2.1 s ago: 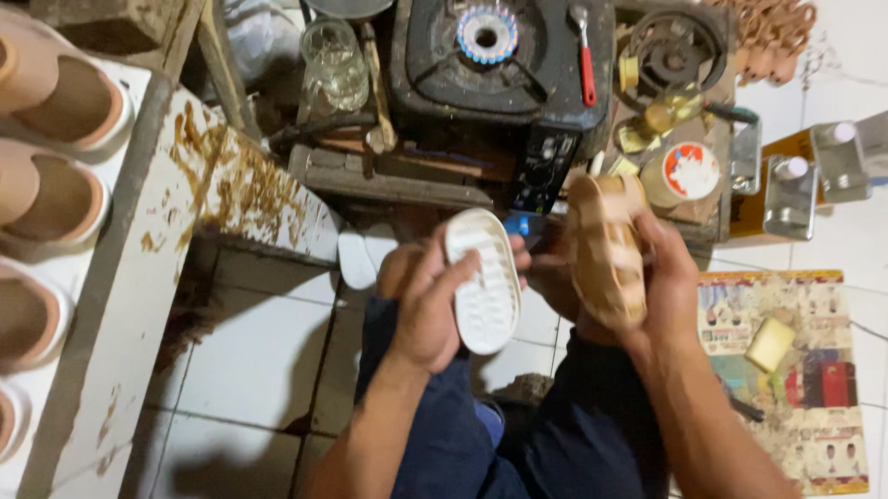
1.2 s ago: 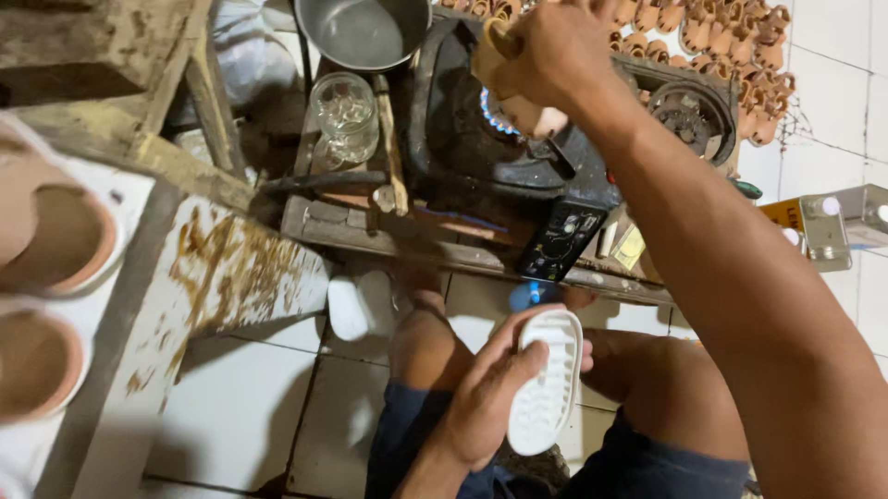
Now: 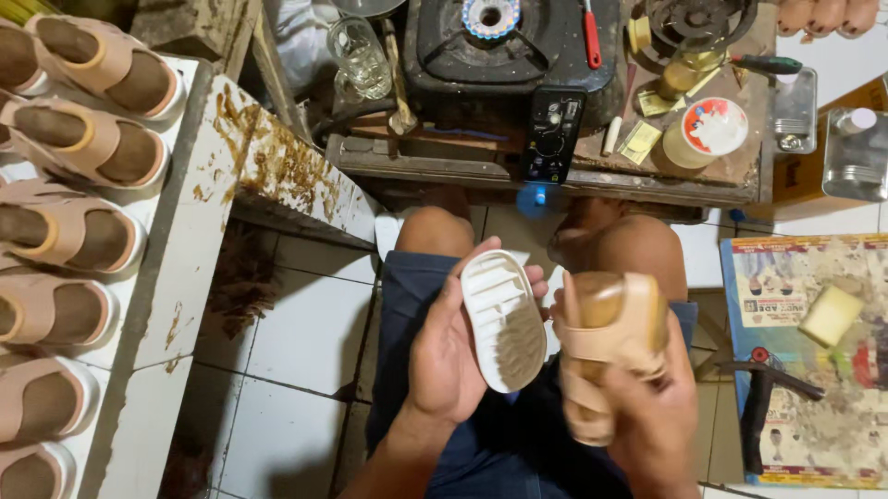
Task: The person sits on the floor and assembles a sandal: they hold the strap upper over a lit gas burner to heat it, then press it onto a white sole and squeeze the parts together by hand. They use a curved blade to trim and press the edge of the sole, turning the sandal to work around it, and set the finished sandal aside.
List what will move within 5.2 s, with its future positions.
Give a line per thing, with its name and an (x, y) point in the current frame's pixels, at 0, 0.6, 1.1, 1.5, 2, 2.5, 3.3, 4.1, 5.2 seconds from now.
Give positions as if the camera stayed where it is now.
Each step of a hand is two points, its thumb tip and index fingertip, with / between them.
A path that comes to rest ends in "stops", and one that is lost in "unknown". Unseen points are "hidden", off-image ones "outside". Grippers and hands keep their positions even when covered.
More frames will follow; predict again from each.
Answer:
tan strap sandal upper on a wooden last: (610, 353) (549, 337) (545, 342) (534, 381) (527, 388) (524, 390) (511, 405) (533, 402) outside
white sandal sole: (502, 320) (512, 302) (513, 302) (512, 331) (504, 338) (501, 339) (486, 357) (497, 371) (547, 438)
left hand: (448, 278)/(497, 242) (487, 309)/(511, 267) (482, 311)/(511, 270) (474, 348)/(510, 308) (466, 363)/(503, 319) (463, 366)/(498, 322) (444, 386)/(480, 341) (464, 392)/(494, 348) (523, 423)/(575, 419)
right hand: (615, 360)/(622, 286) (523, 377)/(587, 302) (516, 379)/(575, 305) (491, 418)/(567, 350) (488, 427)/(558, 360) (488, 428)/(554, 359) (475, 446)/(537, 370) (505, 447)/(559, 368) outside/(603, 438)

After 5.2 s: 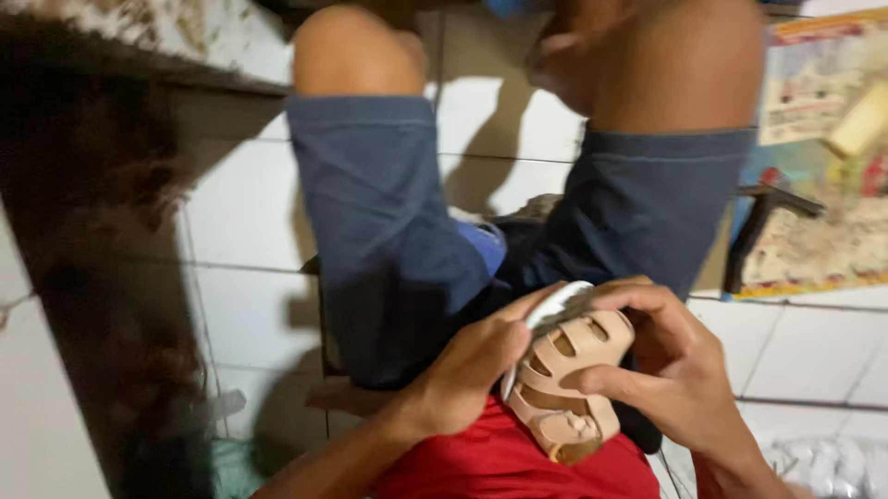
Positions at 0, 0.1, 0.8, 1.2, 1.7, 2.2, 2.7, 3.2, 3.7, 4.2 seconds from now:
tan strap sandal upper on a wooden last: (569, 385) (563, 383) (538, 383) (539, 393) (507, 316) (560, 65) (550, 77) (515, 249) (513, 295) (525, 256)
white sandal sole: (541, 322) (541, 318) (527, 318) (529, 333) (551, 284) (558, 124) (545, 125) (576, 230) (560, 251) (563, 215)
left hand: (515, 321)/(573, 295) (510, 318)/(563, 293) (485, 330)/(520, 322) (497, 352)/(526, 330) (488, 317)/(512, 205) (560, 167)/(566, 7) (564, 126)/(548, 52) (463, 226)/(518, 125) (531, 329)/(527, 205) (593, 301)/(548, 172)
right hand: (591, 380)/(605, 310) (582, 377)/(587, 312) (544, 385)/(570, 319) (538, 396)/(575, 326) (521, 404)/(493, 309) (595, 154)/(687, 71) (598, 159)/(640, 95) (527, 337)/(554, 228) (592, 296)/(584, 222) (607, 282)/(598, 228)

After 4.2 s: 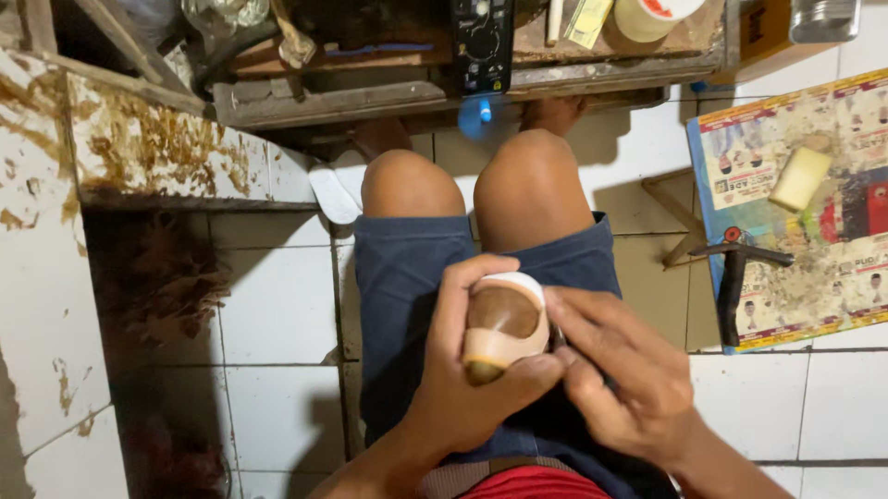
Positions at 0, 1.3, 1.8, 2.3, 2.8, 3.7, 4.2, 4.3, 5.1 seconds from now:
tan strap sandal upper on a wooden last: (502, 330) (508, 317) (505, 312) (506, 305) (512, 307) (531, 346) (515, 327) (516, 332) (514, 336)
white sandal sole: (527, 294) (545, 306) (546, 302) (544, 290) (546, 280) (552, 324) (558, 321) (559, 327) (554, 315)
dark cobbler's hammer with a curved blade end: (734, 269) (667, 274) (676, 317) (677, 347) (686, 381) (662, 249) (672, 254) (673, 258) (692, 352)
left hand: (557, 362)/(510, 263) (515, 318)/(526, 262) (489, 297)/(512, 245) (480, 279)/(505, 232) (440, 254)/(476, 221) (562, 390)/(538, 326) (539, 325)/(537, 307) (537, 326)/(535, 309) (497, 290)/(525, 291)
right hand: (576, 345)/(557, 301) (597, 300)/(565, 275) (615, 352)/(578, 328) (620, 367)/(581, 347) (637, 382)/(595, 344) (628, 308)/(584, 301) (609, 308)/(574, 289) (610, 311)/(578, 291) (631, 380)/(589, 361)

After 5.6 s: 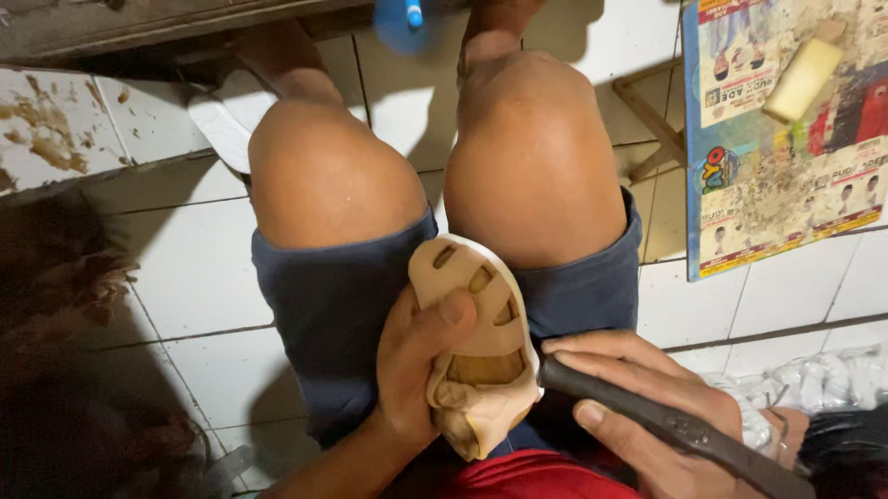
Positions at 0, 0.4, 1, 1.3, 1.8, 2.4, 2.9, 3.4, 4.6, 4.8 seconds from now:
tan strap sandal upper on a wooden last: (475, 347) (471, 344) (474, 353) (475, 348) (483, 357) (486, 346) (507, 344) (529, 353) (419, 249) (412, 238)
white sandal sole: (519, 302) (520, 306) (525, 327) (525, 322) (533, 336) (524, 302) (520, 309) (531, 321) (482, 205) (477, 190)
dark cobbler's hammer with a curved blade end: (680, 430) (679, 395) (688, 356) (690, 339) (704, 362) (728, 303) (732, 276) (749, 215) (689, 361) (667, 376)
left hand: (459, 299)/(489, 283) (476, 320)/(484, 277) (464, 320)/(490, 291) (479, 326)/(499, 290) (471, 318)/(502, 283) (520, 372)/(511, 312) (542, 387)/(516, 316) (561, 389)/(526, 303) (438, 233)/(411, 185) (437, 223)/(385, 173)
right hand: (587, 406)/(562, 362) (570, 401)/(537, 359) (589, 359)/(555, 323) (579, 339)/(552, 294) (585, 358)/(553, 314) (616, 353)/(566, 310) (636, 331)/(581, 294) (614, 325)/(564, 311) (609, 345)/(564, 282) (600, 342)/(584, 279)

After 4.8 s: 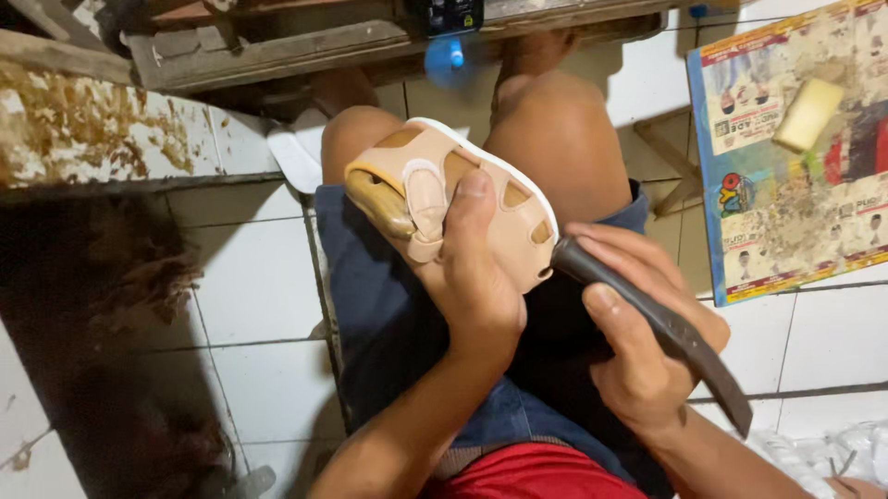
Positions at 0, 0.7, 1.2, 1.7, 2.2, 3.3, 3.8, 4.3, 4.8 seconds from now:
tan strap sandal upper on a wooden last: (447, 202) (457, 212) (447, 212) (457, 212) (471, 227) (470, 256) (474, 268) (468, 258) (497, 255)
white sandal sole: (499, 164) (509, 173) (500, 175) (509, 175) (531, 197) (514, 228) (521, 240) (514, 240) (520, 205)
dark cobbler's hammer with a curved blade end: (663, 322) (664, 323) (687, 304) (692, 278) (696, 253) (689, 256) (707, 297) (682, 268) (707, 199)
left hand: (468, 186)/(428, 153) (473, 193)/(464, 161) (487, 218)/(391, 157) (515, 232)/(413, 160) (525, 252)/(435, 160) (482, 263)/(494, 186) (475, 264)/(484, 191) (499, 277)/(494, 201) (526, 322)/(513, 200)
right hand: (603, 291)/(590, 245) (614, 301)/(584, 259) (604, 310)/(570, 280) (618, 279)/(573, 260) (609, 258)/(569, 242) (570, 266)/(542, 235) (599, 308)/(566, 275) (590, 270)/(561, 250) (614, 217)/(576, 203)

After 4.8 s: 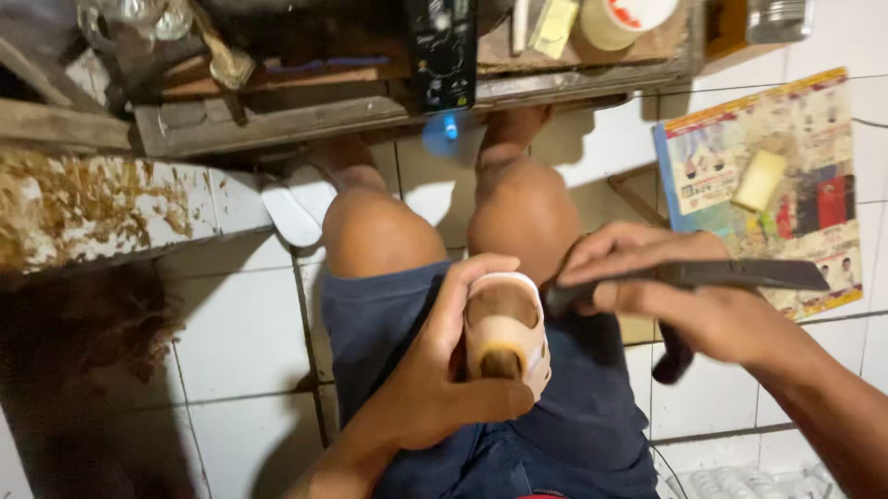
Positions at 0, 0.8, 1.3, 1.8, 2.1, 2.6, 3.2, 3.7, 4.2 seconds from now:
tan strap sandal upper on a wooden last: (505, 333) (581, 361) (578, 439) (574, 480) (598, 453) (607, 239) (592, 332) (568, 380) (548, 394)
white sandal sole: (524, 286) (562, 311) (584, 387) (586, 429) (591, 392) (604, 295) (597, 364) (514, 379) (528, 358)
dark cobbler's hammer with a curved blade end: (687, 277) (712, 278) stops
left hand: (537, 401)/(515, 277) (648, 448)/(573, 283) outside/(608, 394) outside/(611, 420) (600, 478)/(515, 293) (616, 334)/(611, 246) (583, 397)/(576, 297) (493, 388)/(537, 306) (580, 441)/(509, 372)
right hand: (608, 294)/(572, 278) (606, 444)/(628, 349) outside/(569, 340) outside/(559, 381) (567, 490)/(623, 399) (614, 313)/(628, 200) (608, 372)/(589, 292) (554, 422)/(564, 311) (550, 383)/(604, 372)

